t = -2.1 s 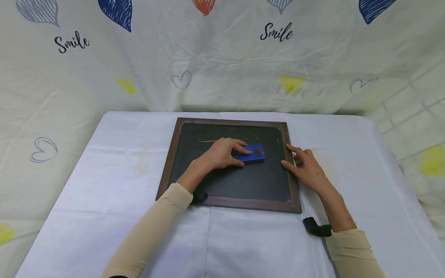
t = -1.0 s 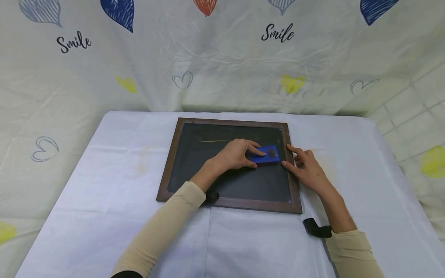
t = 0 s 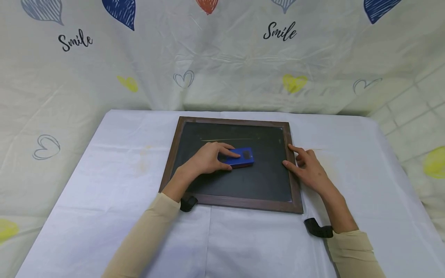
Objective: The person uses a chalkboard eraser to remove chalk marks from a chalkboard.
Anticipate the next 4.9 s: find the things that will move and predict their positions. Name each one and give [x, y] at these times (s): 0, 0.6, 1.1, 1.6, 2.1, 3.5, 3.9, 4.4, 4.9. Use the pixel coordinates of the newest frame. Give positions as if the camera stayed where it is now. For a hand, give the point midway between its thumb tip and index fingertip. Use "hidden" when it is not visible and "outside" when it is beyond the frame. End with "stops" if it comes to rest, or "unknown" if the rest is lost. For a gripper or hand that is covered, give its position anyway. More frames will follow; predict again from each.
blue chalkboard eraser: [238, 158] [216, 158] [198, 159] [194, 160] [193, 151] [192, 143] [198, 141] [207, 140] [218, 138]
left hand: [242, 162] [219, 163] [201, 165] [197, 166] [195, 157] [196, 148] [202, 146] [211, 143] [222, 142]

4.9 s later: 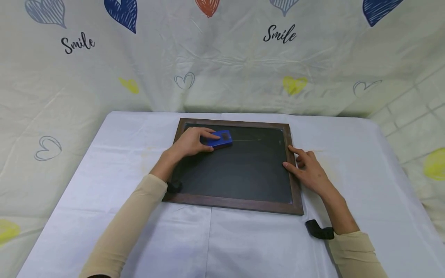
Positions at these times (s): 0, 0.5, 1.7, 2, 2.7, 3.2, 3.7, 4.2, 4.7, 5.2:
blue chalkboard eraser: [218, 139] [228, 138] [250, 139] [257, 140] [261, 141] [253, 142] [231, 142] [219, 142] [206, 142] [202, 143]
left hand: [222, 144] [233, 143] [255, 143] [262, 144] [265, 145] [257, 145] [234, 146] [222, 146] [210, 147] [205, 147]

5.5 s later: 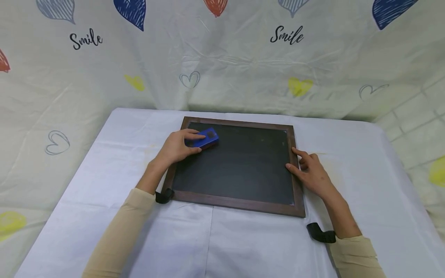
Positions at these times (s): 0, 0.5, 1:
blue chalkboard eraser: [204, 140] [179, 129] [155, 139]
left hand: [208, 143] [186, 133] [162, 141]

